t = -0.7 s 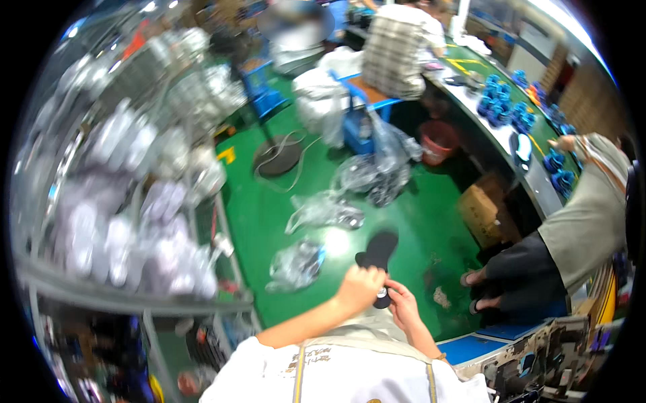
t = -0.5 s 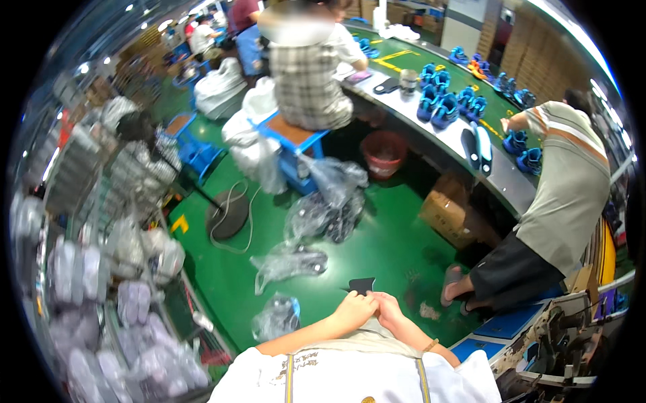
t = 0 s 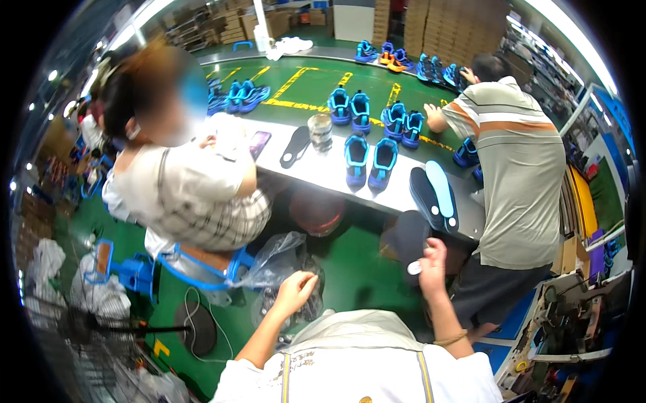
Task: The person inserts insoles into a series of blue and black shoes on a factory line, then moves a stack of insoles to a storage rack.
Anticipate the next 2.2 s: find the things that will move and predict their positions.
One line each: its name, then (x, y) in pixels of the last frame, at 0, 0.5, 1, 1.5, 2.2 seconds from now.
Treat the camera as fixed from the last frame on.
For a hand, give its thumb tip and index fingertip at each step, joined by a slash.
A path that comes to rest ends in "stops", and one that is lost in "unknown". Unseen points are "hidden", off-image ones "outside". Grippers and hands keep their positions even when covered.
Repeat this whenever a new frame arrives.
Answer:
black insole with white sticker: (412, 245) (438, 193) (447, 155) hidden hidden
left hand: (316, 280)/(315, 278) (358, 123)/(356, 125) (398, 111)/(394, 105) (391, 107)/(387, 114) (393, 111)/(385, 115)
right hand: (419, 263)/(427, 242) (428, 214)/(440, 210) (443, 164)/(450, 158) (393, 129)/(394, 130) (390, 131)/(391, 133)

